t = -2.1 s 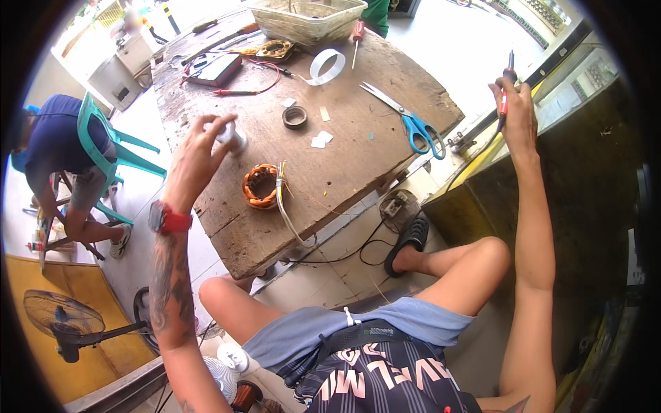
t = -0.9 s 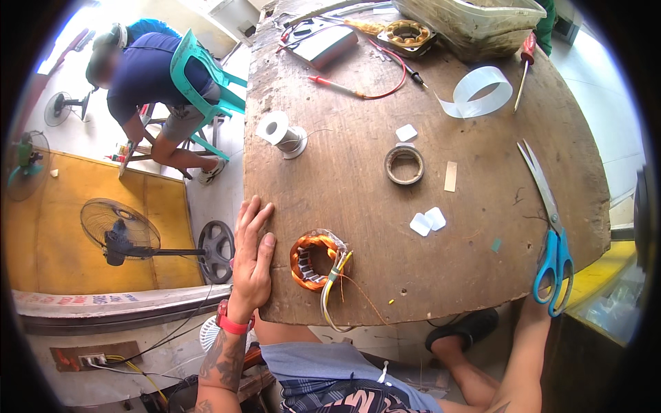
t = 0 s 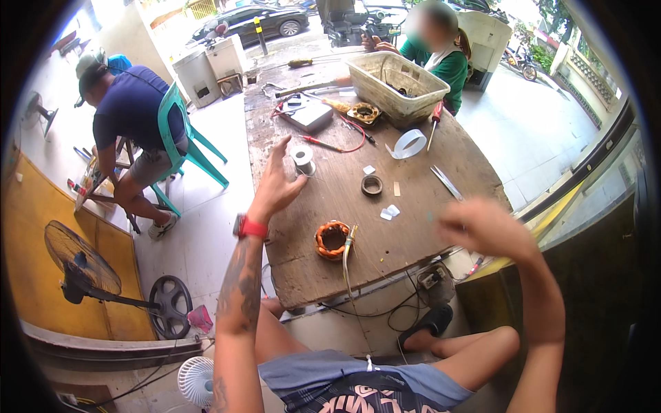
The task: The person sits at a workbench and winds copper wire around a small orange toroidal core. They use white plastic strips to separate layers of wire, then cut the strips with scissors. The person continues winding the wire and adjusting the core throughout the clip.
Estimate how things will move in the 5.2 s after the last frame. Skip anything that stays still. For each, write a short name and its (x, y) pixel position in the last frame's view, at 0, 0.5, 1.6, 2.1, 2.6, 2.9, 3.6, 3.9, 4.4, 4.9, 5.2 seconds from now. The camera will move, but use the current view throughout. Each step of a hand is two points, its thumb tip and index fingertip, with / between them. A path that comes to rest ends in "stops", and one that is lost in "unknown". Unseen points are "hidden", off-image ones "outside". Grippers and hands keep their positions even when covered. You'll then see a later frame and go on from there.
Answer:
long bent white insulating sleeve: (273, 91) (291, 89) (439, 227) (442, 239) (425, 246) (424, 245) (434, 214) (428, 212) (418, 209) stops
left hand: (300, 172)/(290, 137) (299, 197)/(285, 156) (399, 293)/(401, 297) (378, 294)/(376, 292) (349, 297)/(345, 298) (359, 299)/(355, 295) (338, 269)/(337, 259) (341, 263)/(337, 254) (343, 264)/(342, 253) (351, 249)/(346, 243) (344, 261)/(335, 245)
right hand: (441, 235)/(446, 229) (337, 96)/(336, 93) (427, 256)/(416, 236) (427, 239)/(414, 242) (385, 268)/(374, 267) (384, 269)/(372, 270) (401, 225)/(396, 218) unknown

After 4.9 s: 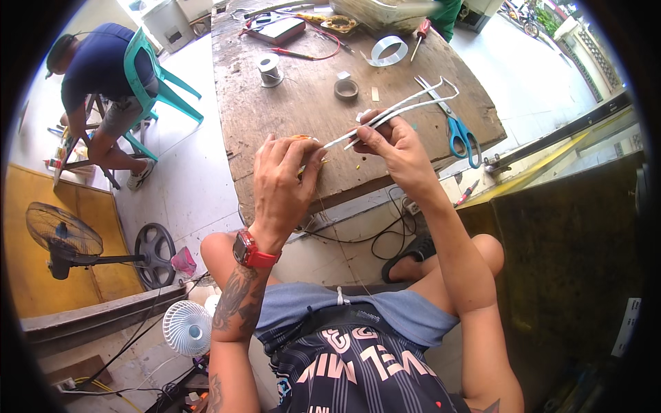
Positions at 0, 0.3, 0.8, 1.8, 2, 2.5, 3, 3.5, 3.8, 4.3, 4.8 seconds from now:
long bent white insulating sleeve: (400, 108) (399, 108) (393, 109) (382, 112) (387, 116) (386, 117) (384, 116) (381, 117) (381, 115) (390, 115) (390, 115)
left hand: (322, 155)/(316, 148) (315, 170)/(302, 150) (311, 173)/(300, 149) (312, 174)/(307, 159) (310, 175)/(311, 165) (311, 175)/(312, 165) (311, 176)/(312, 166) (311, 176)/(306, 162) (313, 175)/(306, 161) (270, 15)/(262, 13) (275, 5)/(268, 6)
right hand: (361, 129)/(358, 121) (366, 124)/(364, 122) (360, 128)/(357, 122) (340, 139)/(337, 137) (355, 136)/(351, 137) (351, 141)/(346, 141) (347, 142)/(341, 143) (335, 149)/(331, 149) (332, 152)/(333, 159) (397, 145)/(405, 145) (403, 147)/(409, 143)

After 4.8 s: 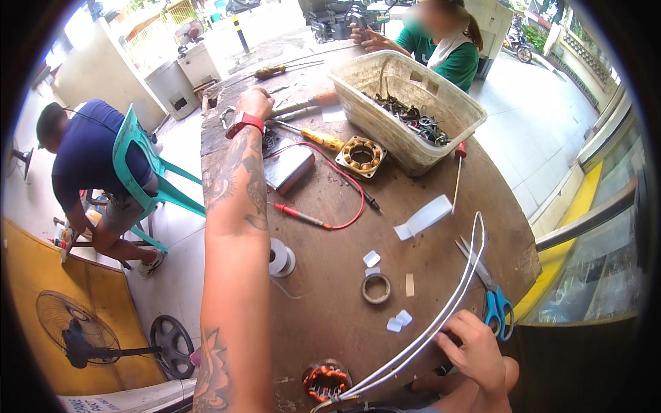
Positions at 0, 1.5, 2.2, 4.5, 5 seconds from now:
long bent white insulating sleeve: (444, 315) (444, 315) (444, 315) (418, 332) (420, 321)
short white insulating sleeve: hidden (402, 383) (429, 354) (400, 347) (397, 340)
left hand: (274, 97)/(267, 97) outside (344, 381)/(333, 374) (335, 384)/(327, 377) (343, 379)/(337, 374)
right hand: (434, 338)/(440, 330) outside (388, 370)/(382, 358) (357, 375)/(348, 367) (352, 366)/(346, 359)

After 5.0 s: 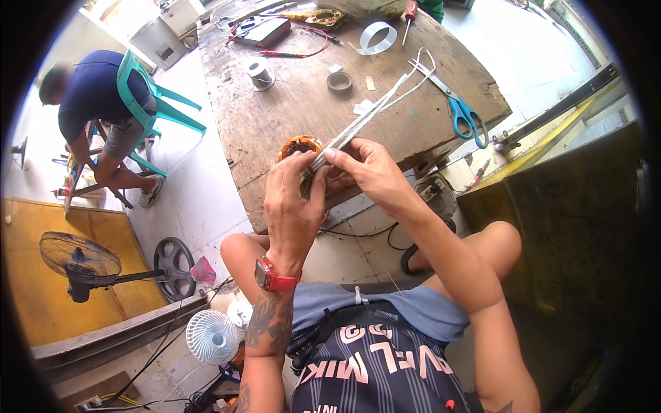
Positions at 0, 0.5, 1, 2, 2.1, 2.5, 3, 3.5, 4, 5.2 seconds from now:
short white insulating sleeve: (364, 120) (357, 121) (356, 118) (379, 122) (380, 123) (358, 115) (356, 118) (353, 123) (360, 137) (356, 135)
thin tan lacing string: hidden (363, 200) (363, 200) hidden hidden hidden (330, 189) (451, 221) (468, 223) (335, 179)
left hand: (319, 173)/(311, 160) (318, 168)/(300, 149) (319, 171)/(299, 153) (319, 173)/(289, 159) (320, 173)/(289, 159) (319, 172)/(312, 155) (318, 169)/(310, 160) (319, 169)/(308, 168) stops
right hand: (325, 151)/(321, 156) (372, 71)/(378, 66) (371, 104)/(372, 99) (333, 155)/(321, 148) (332, 156)/(320, 150) (333, 147)/(330, 152) (331, 186)/(338, 172) (580, 311)/(574, 317) (607, 252)/(614, 248) (337, 183)/(344, 173)

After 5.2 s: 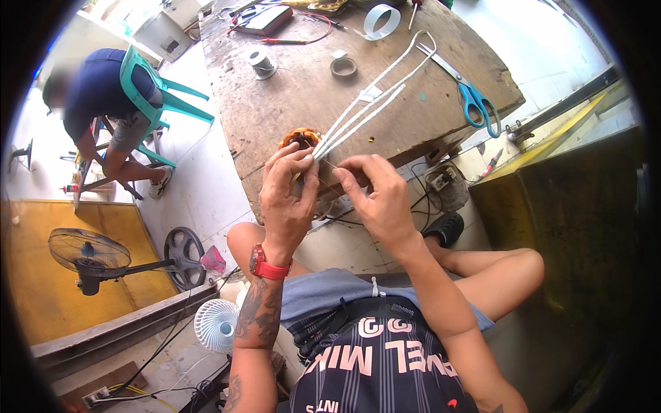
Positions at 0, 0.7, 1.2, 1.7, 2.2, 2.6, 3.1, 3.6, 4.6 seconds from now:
long bent white insulating sleeve: (376, 91) (350, 78) (363, 80) (364, 86) (375, 94) (372, 96) (374, 94) (381, 107) (378, 108)
short white insulating sleeve: (362, 122) (339, 111) (357, 119) (360, 123) (368, 133) (364, 132) (368, 134) (374, 150) (373, 148)
thin tan lacing string: (339, 168) (350, 169) (426, 155) (360, 211) (353, 188) (352, 185) (332, 183) (322, 198) (327, 183)
right hand: (341, 172)/(349, 161) (328, 140)/(330, 137) (320, 152)/(308, 135) (435, 301)/(439, 289) (432, 224)/(450, 191) (362, 220)/(369, 218) (326, 192)/(336, 176) (346, 203)/(330, 221) (330, 185)/(327, 177)

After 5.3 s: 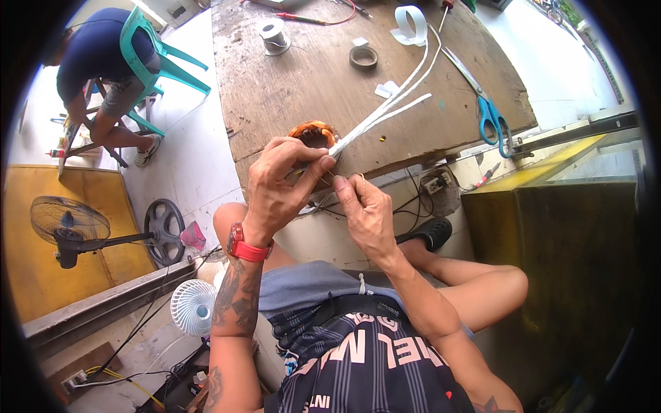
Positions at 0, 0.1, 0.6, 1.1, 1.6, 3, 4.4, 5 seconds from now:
thin tan lacing string: (330, 182) (332, 181) (458, 237) (401, 203) (345, 174) (321, 156) (321, 180) (326, 186)
left hand: (325, 164)/(318, 153) (323, 166)/(317, 151) (321, 161)/(320, 160) (311, 162)/(312, 158) (312, 166)/(311, 159) (321, 165)/(319, 161) stops
right hand: (337, 176)/(349, 200) (340, 172)/(353, 196) (549, 340)/(544, 308) unknown

